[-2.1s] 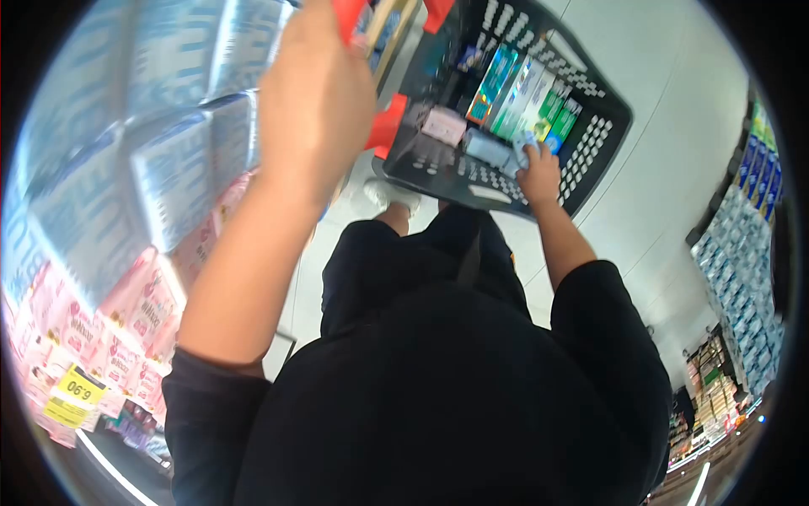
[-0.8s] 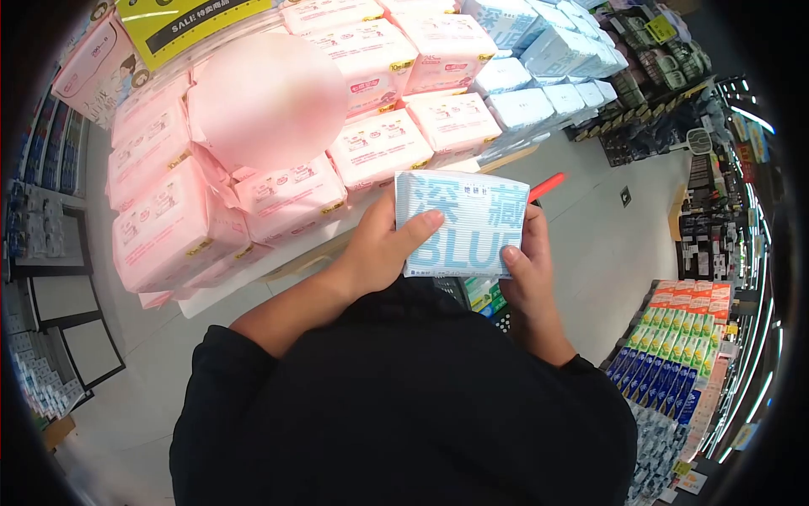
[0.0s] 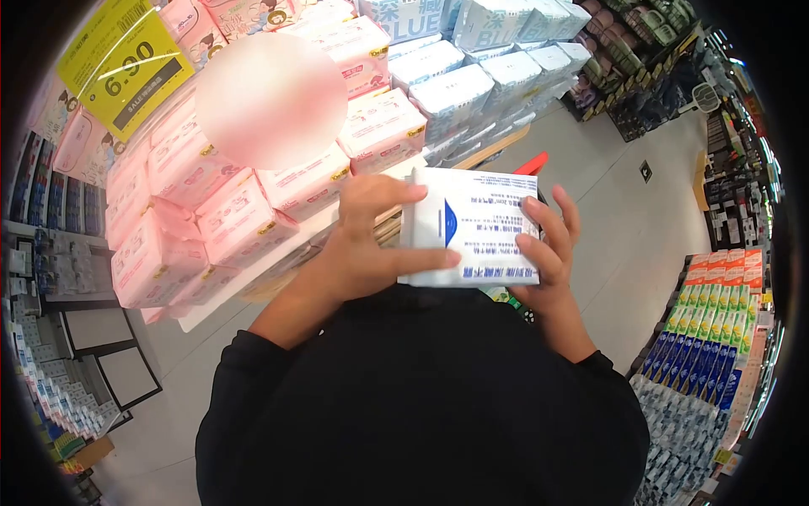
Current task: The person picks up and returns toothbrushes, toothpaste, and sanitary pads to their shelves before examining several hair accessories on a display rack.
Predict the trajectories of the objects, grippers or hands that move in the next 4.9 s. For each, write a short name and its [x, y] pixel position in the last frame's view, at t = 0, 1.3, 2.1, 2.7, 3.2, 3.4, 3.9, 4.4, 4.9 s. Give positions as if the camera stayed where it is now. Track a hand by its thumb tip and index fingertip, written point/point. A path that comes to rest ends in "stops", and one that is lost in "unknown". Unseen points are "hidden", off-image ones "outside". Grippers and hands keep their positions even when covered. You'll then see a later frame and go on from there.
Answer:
black wheeled shopping basket with red handle: [518, 301] [518, 301] [518, 301] [518, 301] [518, 301] [518, 301] [517, 239] [505, 269] [541, 292]
light blue sanitary pad pack: [473, 228] [454, 247] [486, 139] [432, 25] [433, 26] [426, 27] stops
left hand: [433, 256]/[452, 232] [424, 204]/[438, 219] [488, 168]/[475, 91] [450, 38]/outside [432, 43]/outside [436, 51]/outside [368, 287]/[368, 264] [338, 297]/[329, 269] [365, 295]/[356, 267]
right hand: [493, 251]/[523, 227] [486, 217]/[454, 232] [500, 234]/[534, 173] [505, 255]/[513, 223] [492, 252]/[497, 225] [488, 224]/[501, 199] [491, 179]/[514, 178] [519, 200]/[530, 191] [554, 262]/[570, 245]

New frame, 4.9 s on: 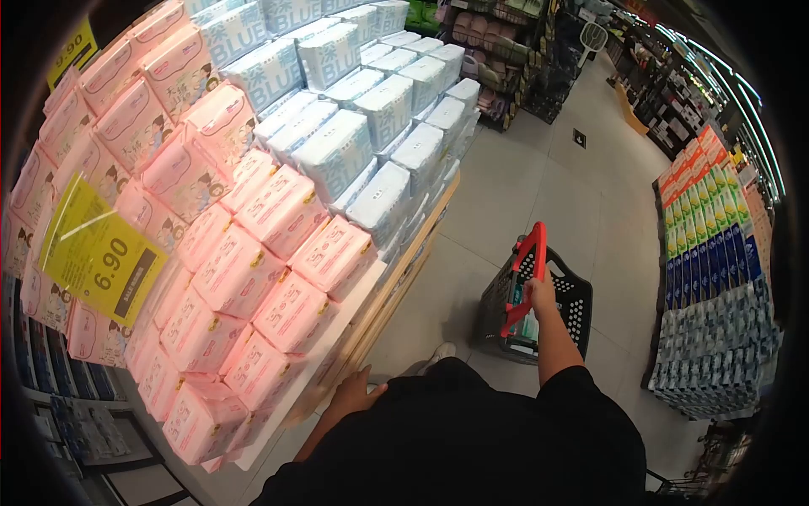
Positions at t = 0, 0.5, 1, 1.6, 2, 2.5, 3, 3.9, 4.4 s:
black wheeled shopping basket with red handle: [533, 307] [584, 303] [599, 296] [611, 263] [595, 265] [580, 286] [584, 282] [533, 361] [507, 361]
left hand: [386, 386]/[368, 367] [483, 311]/[476, 292] [571, 264]/[570, 249] [598, 223]/[600, 216] [595, 207]/[600, 210] [597, 229]/[603, 235] [602, 244]/[609, 251] [550, 356]/[565, 369] [538, 351]/[533, 353]
right hand: [528, 283]/[535, 261] [558, 304]/[565, 279] [566, 299]/[563, 287] [567, 237]/[573, 242] [568, 198]/[571, 206] [573, 216]/[574, 223] [588, 224]/[589, 234] [553, 344]/[545, 346] [537, 347]/[528, 351]

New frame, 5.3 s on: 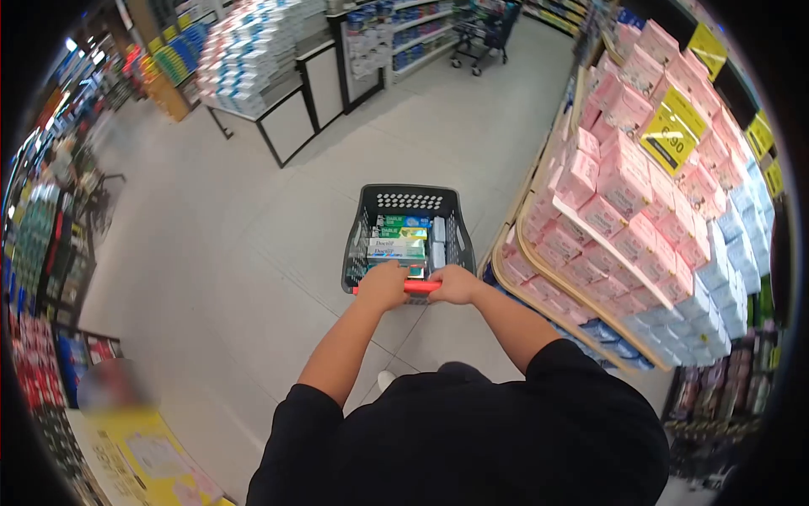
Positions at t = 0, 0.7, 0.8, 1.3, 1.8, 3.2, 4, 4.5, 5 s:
black wheeled shopping basket with red handle: [407, 240] [460, 150] [464, 142] [484, 109] [500, 81] [528, 43] [542, 31] [541, 22] [546, 16]
left hand: [404, 294]/[401, 283] [434, 176]/[427, 173] [438, 165]/[431, 163] [456, 117]/[451, 114] [475, 85]/[471, 82] [532, 49]/[530, 51] [540, 33]/[537, 34] [544, 26]/[541, 27] [545, 20]/[543, 20]
right hand: [430, 304]/[433, 291] [448, 179]/[451, 179] [451, 169]/[454, 169] [464, 120]/[467, 122] [483, 86]/[487, 87] [537, 52]/[539, 54] [543, 37]/[545, 40] [547, 29]/[549, 31] [549, 21]/[551, 23]

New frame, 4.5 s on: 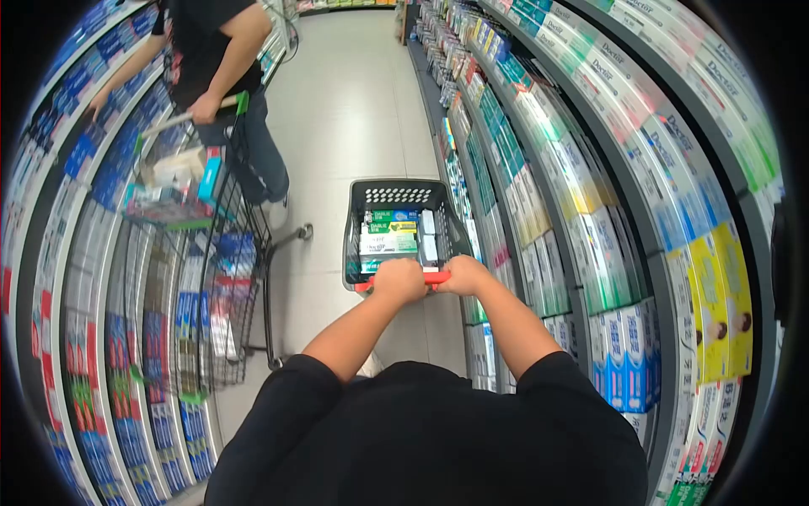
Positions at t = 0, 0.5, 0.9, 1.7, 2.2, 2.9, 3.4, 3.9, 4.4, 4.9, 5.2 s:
black wheeled shopping basket with red handle: [402, 233] [406, 129] [409, 82] [384, 28] [387, 8] outside outside outside outside outside outside
left hand: [422, 284]/[411, 281] [410, 163]/[399, 165] [400, 108]/[390, 110] [387, 39]/[382, 42] [388, 17]/[384, 18] outside outside outside outside outside outside
right hand: [441, 291]/[447, 282] [425, 166]/[432, 165] [414, 108]/[419, 110] [393, 39]/[401, 41] [391, 14]/[400, 20] outside outside outside outside outside outside

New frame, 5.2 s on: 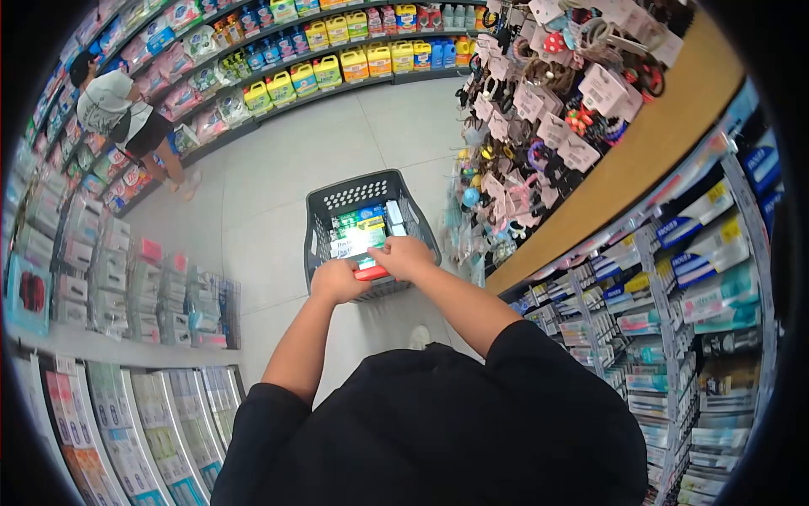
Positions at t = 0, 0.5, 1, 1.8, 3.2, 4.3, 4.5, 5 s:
black wheeled shopping basket with red handle: [367, 231] [349, 145] [339, 104] [355, 91] [339, 50] [340, 35] [339, 31] [338, 24]
brown hair ties on pink card: hidden hidden hidden [593, 157] [586, 118] [515, 82] [486, 95] [626, 39]
left hand: [365, 289]/[356, 281] [337, 189]/[329, 187] [331, 140]/[321, 142] [377, 118]/[367, 111] [368, 88]/[371, 79] [368, 66]/[371, 64] [368, 61]/[371, 59] [368, 52]/[370, 51]
right hand: [370, 252]/[391, 258] [349, 162]/[362, 166] [377, 154]/[401, 149] [480, 180]/[487, 189] [517, 19]/[517, 20] outside [513, 27]/[471, 21] outside

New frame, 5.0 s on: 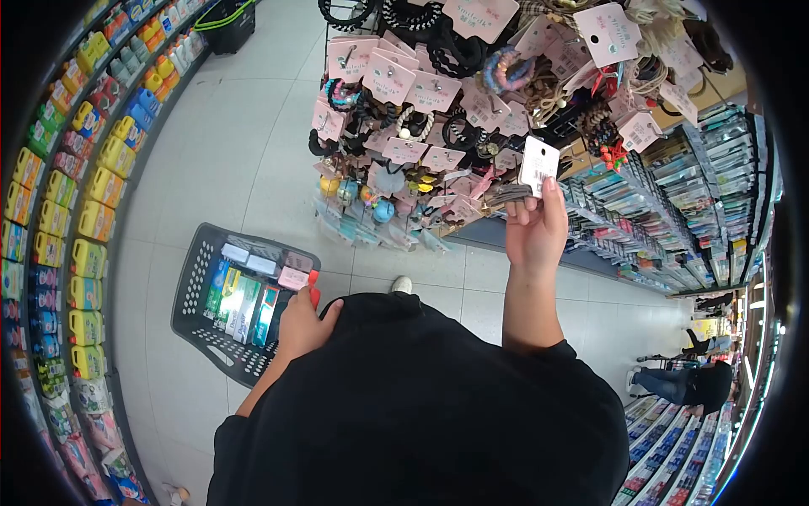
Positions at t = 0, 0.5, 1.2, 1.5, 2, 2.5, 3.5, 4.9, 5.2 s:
black wheeled shopping basket with red handle: [244, 302] [241, 303] [234, 306] [232, 308] [234, 309] [237, 308] [233, 308] [218, 313] [218, 312]
brown hair ties on pink card: [533, 173] [524, 144] [531, 110] [531, 110] [531, 110] [531, 110] [531, 110] hidden hidden
black coil hair tie on pink card: [477, 115] [477, 115] [501, 101] [511, 115] [592, 148] [692, 223] [556, 105] [702, 75] [702, 75]
black braided hair ties on pink card: [470, 29] [470, 29] [470, 29] [470, 29] [470, 29] [470, 29] [470, 29] outside [623, 64]
left hand: [339, 303]/[309, 291] [340, 304]/[309, 292] [343, 304]/[313, 297] [344, 302]/[313, 296] [348, 303]/[314, 296] [350, 301]/[315, 294] [354, 297]/[318, 294] stops
right hand: [552, 180]/[536, 176] [536, 150]/[524, 148] [494, 125]/[517, 112] [513, 119]/[504, 121] [584, 144]/[571, 140] [638, 199]/[643, 218] [558, 111]/[540, 110] outside unknown

